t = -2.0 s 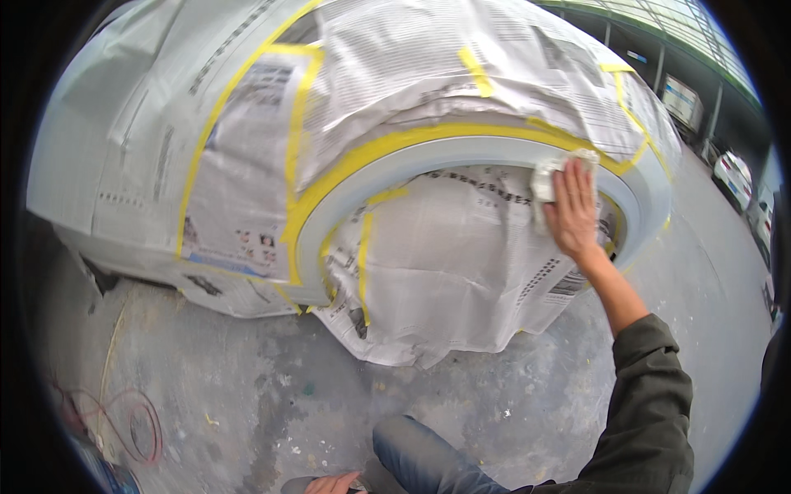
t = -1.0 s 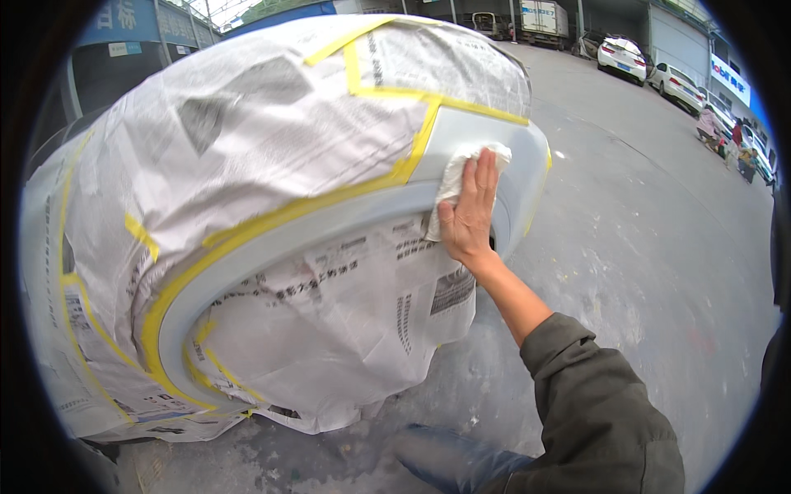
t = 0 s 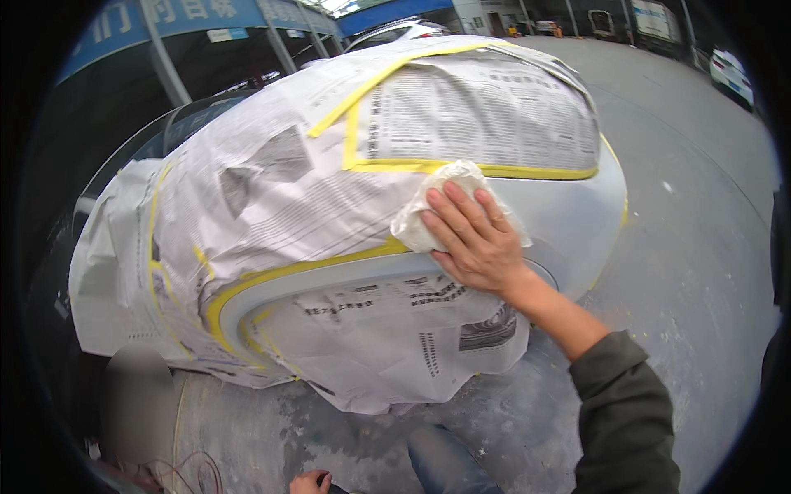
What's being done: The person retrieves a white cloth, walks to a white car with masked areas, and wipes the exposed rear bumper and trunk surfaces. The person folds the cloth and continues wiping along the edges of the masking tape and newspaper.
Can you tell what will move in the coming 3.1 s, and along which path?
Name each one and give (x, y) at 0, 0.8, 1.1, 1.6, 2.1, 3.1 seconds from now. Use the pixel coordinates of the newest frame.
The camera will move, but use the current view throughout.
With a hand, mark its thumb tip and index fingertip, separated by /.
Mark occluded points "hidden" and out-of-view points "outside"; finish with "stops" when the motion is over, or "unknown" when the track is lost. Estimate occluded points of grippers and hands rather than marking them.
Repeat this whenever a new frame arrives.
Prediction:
white cloth: (447, 207) (543, 219) (534, 219) (594, 217) (592, 236) (564, 304)
left hand: (331, 476)/(327, 471) (457, 87)/(442, 60) (344, 175)/(334, 119) (327, 189)/(307, 134) (307, 171)/(288, 124) (291, 158)/(284, 112)
right hand: (443, 251)/(433, 210) (517, 245)/(534, 206) (517, 245)/(531, 207) (575, 222)/(600, 194) (574, 241)/(603, 222) (571, 299)/(564, 295)

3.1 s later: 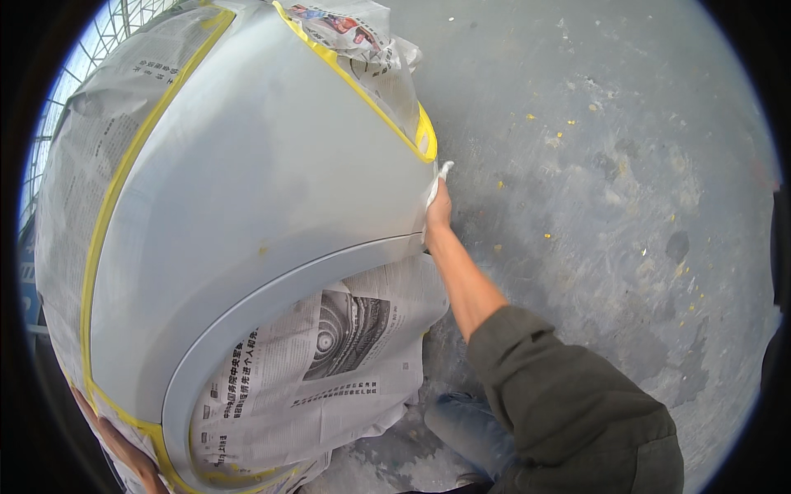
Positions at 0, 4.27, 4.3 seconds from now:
white cloth: (435, 191) (496, 176) (494, 179)
left hand: (100, 423)/(75, 395) (225, 485)/(135, 418) (230, 472)/(136, 399)
right hand: (436, 182)/(429, 179) (501, 155)/(495, 156) (497, 163)/(490, 164)

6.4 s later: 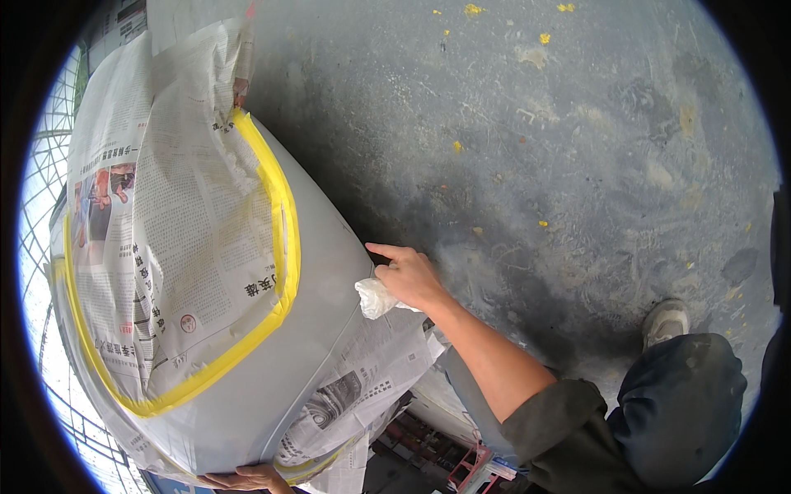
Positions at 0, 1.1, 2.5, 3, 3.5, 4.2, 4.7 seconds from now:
white cloth: (376, 298) (362, 301) (364, 292) (392, 297) (392, 243) (371, 227) (401, 257)
right hand: (383, 271)/(372, 248) (365, 272)/(351, 235) (364, 262)/(354, 224) (383, 270)/(366, 244) (393, 235)/(389, 227) (367, 251)/(367, 233) (421, 245)/(421, 248)

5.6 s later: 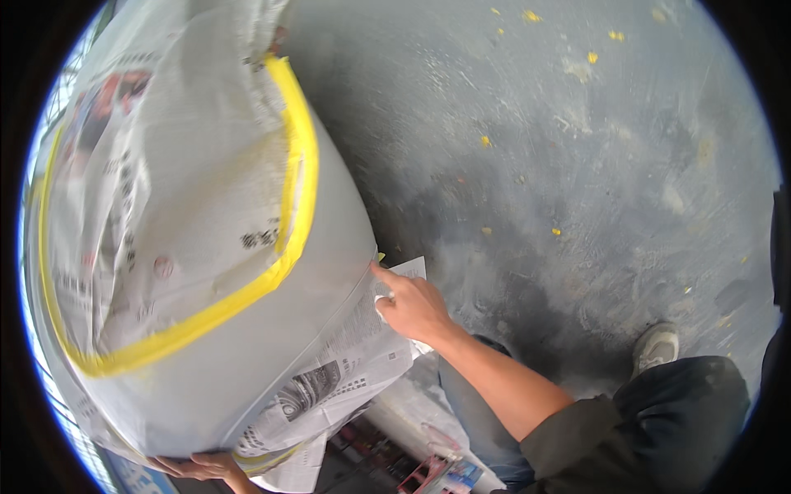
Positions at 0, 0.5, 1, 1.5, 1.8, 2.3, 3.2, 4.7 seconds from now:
white cloth: (382, 306) (480, 420) outside outside outside outside outside outside
left hand: (191, 458)/(153, 457) (240, 443)/(193, 430) outside outside outside outside outside outside
right hand: (384, 290)/(377, 252) (475, 399)/(481, 365) outside outside outside outside outside outside

